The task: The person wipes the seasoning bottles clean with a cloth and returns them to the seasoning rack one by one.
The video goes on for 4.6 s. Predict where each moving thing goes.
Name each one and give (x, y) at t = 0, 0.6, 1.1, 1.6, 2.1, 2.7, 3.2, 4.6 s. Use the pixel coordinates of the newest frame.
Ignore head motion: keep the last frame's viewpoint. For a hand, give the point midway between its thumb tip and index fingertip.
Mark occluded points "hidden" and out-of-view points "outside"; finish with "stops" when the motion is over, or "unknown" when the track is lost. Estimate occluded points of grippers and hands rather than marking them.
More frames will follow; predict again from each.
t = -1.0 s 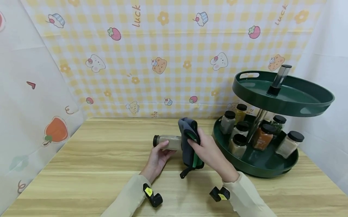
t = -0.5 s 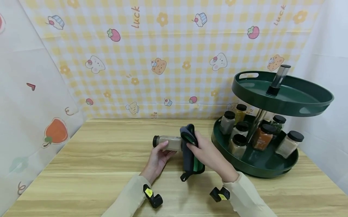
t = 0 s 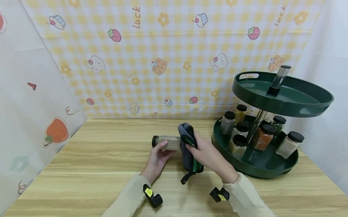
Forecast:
black-lidded jar of beige seasoning: (167, 143) (167, 143) (167, 142) (167, 143) (166, 142) (165, 142) (165, 142) (163, 134)
dark gray and green cloth: (189, 149) (190, 147) (190, 155) (189, 147) (189, 153) (189, 156) (187, 149) (188, 159)
left hand: (165, 141) (165, 140) (165, 141) (164, 140) (164, 140) (163, 140) (163, 140) (164, 132)
right hand: (186, 144) (187, 138) (184, 145) (185, 141) (184, 143) (183, 146) (184, 141) (181, 152)

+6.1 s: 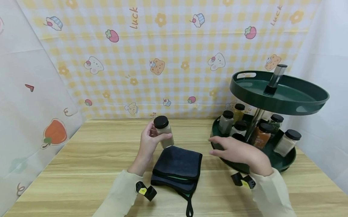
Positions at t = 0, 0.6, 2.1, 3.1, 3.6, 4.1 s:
black-lidded jar of beige seasoning: (164, 131) (166, 132) (201, 132) (252, 143) (249, 147) (249, 148)
left hand: (164, 129) (166, 131) (202, 130) (254, 140) (251, 146) (251, 146)
right hand: (205, 147) (235, 135) (249, 168) (259, 170) stops

